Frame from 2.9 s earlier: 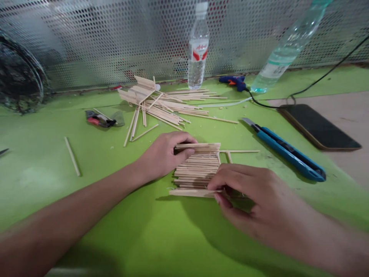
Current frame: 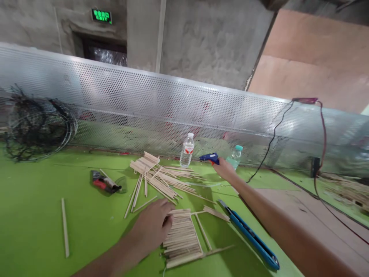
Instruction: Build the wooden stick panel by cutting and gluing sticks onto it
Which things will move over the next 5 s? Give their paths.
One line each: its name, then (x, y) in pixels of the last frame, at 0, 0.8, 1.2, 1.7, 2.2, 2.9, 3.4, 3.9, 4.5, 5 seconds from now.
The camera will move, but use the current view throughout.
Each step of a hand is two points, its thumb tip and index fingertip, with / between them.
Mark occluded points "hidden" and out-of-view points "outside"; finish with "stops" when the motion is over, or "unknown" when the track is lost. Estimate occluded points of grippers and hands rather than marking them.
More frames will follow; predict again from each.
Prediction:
narrow strip of glued wooden sticks: (179, 212) (173, 206) stops
blue hot glue gun: (211, 158) (201, 216) (191, 222) (192, 220) (192, 222) (195, 221) (198, 220) (200, 219) (203, 217) (205, 217)
left hand: (169, 216)/(175, 215) (169, 212)/(170, 211) (170, 211)/(170, 211) (170, 211)/(169, 211) (170, 211)/(170, 210) (170, 211)/(170, 211) (170, 212)/(172, 208) stops
right hand: (210, 165)/(213, 162) (204, 224)/(212, 219) (199, 229)/(201, 218) (201, 227)/(203, 225) (201, 229)/(203, 225) (205, 227)/(208, 229) (208, 226)/(211, 227) (210, 225)/(212, 228) (212, 222)/(214, 226) (215, 221)/(214, 222)

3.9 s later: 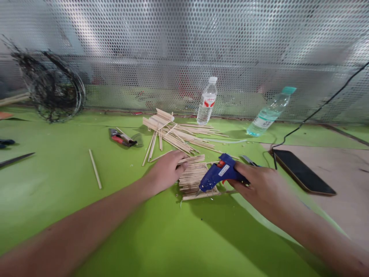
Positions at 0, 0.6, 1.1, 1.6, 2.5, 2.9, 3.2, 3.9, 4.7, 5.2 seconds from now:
blue hot glue gun: (221, 171) (225, 170) (227, 170) (229, 170) (233, 168) stops
right hand: (232, 177)/(235, 180) (236, 175)/(237, 178) (239, 174)/(238, 175) (240, 173)/(240, 176) (244, 172)/(246, 175) (247, 171)/(246, 173) (248, 171)/(250, 174) (242, 173)/(247, 174) (247, 173)/(249, 177) (250, 172)/(248, 174)

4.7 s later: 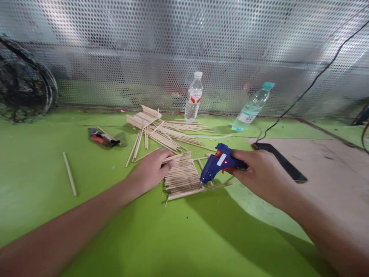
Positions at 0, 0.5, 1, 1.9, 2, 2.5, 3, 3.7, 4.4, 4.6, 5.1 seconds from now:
narrow strip of glued wooden sticks: hidden hidden hidden (224, 161) (224, 161) (222, 160) (222, 158) (177, 185) (181, 190) stops
blue hot glue gun: (220, 162) (221, 162) (224, 160) (222, 116) (222, 117) (220, 121) stops
right hand: (231, 167)/(233, 170) (233, 165)/(232, 168) (236, 164)/(236, 165) (214, 114)/(219, 113) (214, 113)/(219, 112) (223, 161)/(217, 165) (228, 161)/(223, 161) (202, 181)/(186, 183) (206, 181)/(189, 185) stops

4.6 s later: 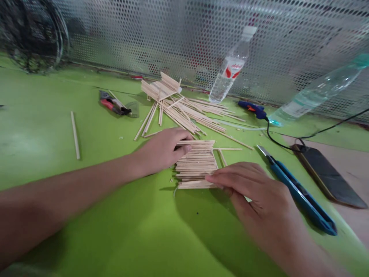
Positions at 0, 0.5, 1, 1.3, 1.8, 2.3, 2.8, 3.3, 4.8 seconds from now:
narrow strip of glued wooden sticks: (199, 184) (199, 185) (201, 185) (201, 185) (201, 185) (201, 186) (202, 186) (209, 186) (206, 186)
left hand: (192, 147)/(193, 147) (191, 147)/(192, 147) (191, 147)/(193, 146) (192, 147)/(192, 147) (191, 147)/(192, 147) (191, 147)/(191, 147) (189, 146)/(196, 140) (209, 174)/(202, 176) (190, 185)/(195, 186)
right hand: (232, 180)/(208, 180) (231, 181)/(206, 181) (234, 181)/(208, 184) (233, 180)/(209, 183) (232, 181)/(208, 183) (227, 181)/(207, 183) (230, 184)/(208, 187) (225, 186)/(207, 187) (228, 184)/(208, 187)

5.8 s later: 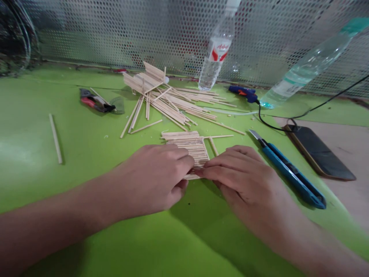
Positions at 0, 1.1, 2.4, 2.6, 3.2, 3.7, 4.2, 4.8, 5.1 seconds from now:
narrow strip of glued wooden sticks: (194, 175) (199, 176) (197, 176) (196, 176) (192, 174) (192, 174) (187, 174) (175, 175) (176, 176)
left hand: (181, 177)/(185, 178) (185, 180)/(186, 174) (172, 175)/(173, 177) (171, 175)/(172, 178) (164, 167)/(153, 165) (150, 152)/(140, 162) unknown
right hand: (223, 175)/(197, 176) (228, 172)/(212, 181) (216, 174)/(211, 175) (216, 173)/(214, 178) (218, 173)/(207, 172) (215, 172)/(210, 172) (199, 176)/(186, 167) (186, 174)/(171, 174) (187, 174)/(173, 176)

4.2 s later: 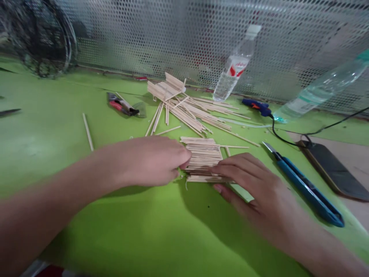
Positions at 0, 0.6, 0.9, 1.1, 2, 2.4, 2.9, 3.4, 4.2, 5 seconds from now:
narrow strip of glued wooden sticks: (209, 179) (197, 179) (197, 180) (197, 180) (200, 181) (199, 182) (199, 181) (199, 182) (208, 181) (208, 181)
right hand: (219, 182)/(208, 173) (207, 179)/(194, 177) (208, 179)/(195, 180) (207, 177)/(196, 179) (207, 178)/(198, 181) (206, 178)/(196, 181) (206, 177)/(197, 182) (206, 177)/(197, 181) (212, 184)/(204, 174) (218, 183)/(211, 180)

